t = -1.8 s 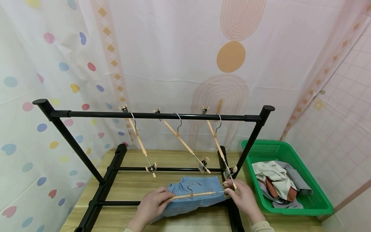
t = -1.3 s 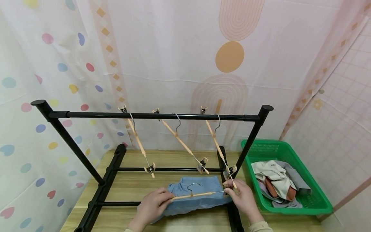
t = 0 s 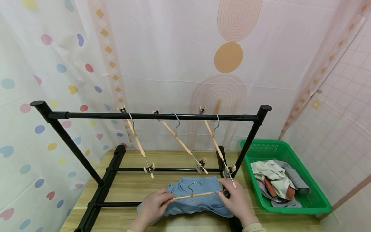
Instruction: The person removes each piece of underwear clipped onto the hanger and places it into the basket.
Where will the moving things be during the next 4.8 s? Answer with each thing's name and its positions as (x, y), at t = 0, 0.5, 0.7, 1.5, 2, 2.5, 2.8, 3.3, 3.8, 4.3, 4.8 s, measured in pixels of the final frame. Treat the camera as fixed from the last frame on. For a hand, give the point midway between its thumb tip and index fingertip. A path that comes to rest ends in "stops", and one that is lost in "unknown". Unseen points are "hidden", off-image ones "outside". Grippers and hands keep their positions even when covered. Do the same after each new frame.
wooden clip hanger: (192, 195) (193, 195) (193, 195) (196, 198) (197, 199) (199, 199) (199, 199) (200, 199) (200, 199) (199, 193) (200, 191)
left hand: (167, 199) (168, 199) (169, 199) (171, 201) (172, 200) (168, 193) (166, 192) (166, 195) (165, 195) (166, 190) (165, 188)
right hand: (207, 185) (198, 191) (195, 192) (193, 195) (193, 197) (195, 197) (195, 197) (196, 198) (195, 197) (196, 192) (195, 190)

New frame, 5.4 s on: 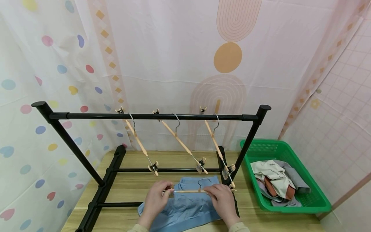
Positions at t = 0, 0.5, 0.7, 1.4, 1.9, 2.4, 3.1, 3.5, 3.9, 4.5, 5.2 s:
wooden clip hanger: (200, 191) (200, 192) (200, 192) (199, 193) (197, 194) (196, 196) (194, 196) (193, 196) (192, 196) (186, 194) (174, 190)
left hand: (166, 188) (166, 190) (166, 189) (167, 186) (173, 188) (178, 192) (177, 194) (175, 196) (174, 197) (168, 196) (156, 193)
right hand: (196, 190) (196, 191) (196, 191) (195, 192) (194, 193) (192, 195) (191, 195) (190, 195) (189, 194) (187, 194) (184, 199)

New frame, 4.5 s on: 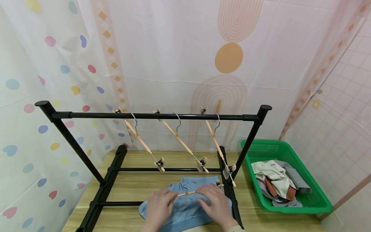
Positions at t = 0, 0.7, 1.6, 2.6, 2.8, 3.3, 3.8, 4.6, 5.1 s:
light blue underwear: (188, 206) (188, 206) (188, 206) (186, 205) (186, 205) (186, 205) (187, 205) (190, 204) (199, 204)
wooden clip hanger: (187, 193) (175, 190) (165, 191) (160, 194) (158, 195) (156, 196) (156, 197) (151, 198) (146, 198)
left hand: (169, 195) (157, 192) (147, 196) (142, 199) (141, 199) (139, 201) (138, 202) (133, 203) (129, 204)
right hand: (188, 194) (185, 198) (182, 205) (185, 201) (185, 202) (186, 202) (187, 202) (195, 191) (208, 185)

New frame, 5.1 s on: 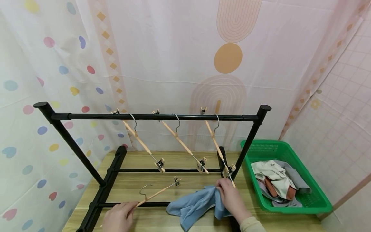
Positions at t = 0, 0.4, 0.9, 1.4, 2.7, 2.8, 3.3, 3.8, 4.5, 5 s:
light blue underwear: (199, 204) (213, 200) (233, 191) (263, 174) (282, 178) (282, 178) (279, 184) stops
wooden clip hanger: (146, 199) (142, 199) (135, 198) (132, 199) (129, 201) (128, 201) (125, 197) (117, 191) (104, 170) (99, 161)
left hand: (129, 205) (125, 205) (117, 205) (114, 206) (110, 208) (111, 208) (106, 205) (100, 198) (84, 180) (79, 171)
right hand: (208, 186) (223, 181) (240, 172) (266, 156) (290, 162) (288, 164) (274, 168) (260, 172) (257, 179) (254, 184)

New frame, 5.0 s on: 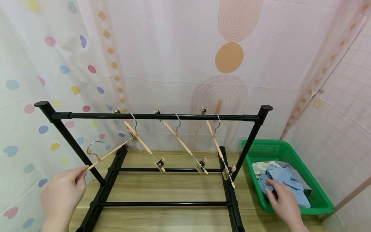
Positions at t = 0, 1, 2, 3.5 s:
wooden clip hanger: (99, 160) (91, 140) (90, 147) (86, 135)
left hand: (79, 170) (68, 150) (64, 155) (63, 145)
right hand: (255, 184) (249, 186) (247, 187) (241, 189)

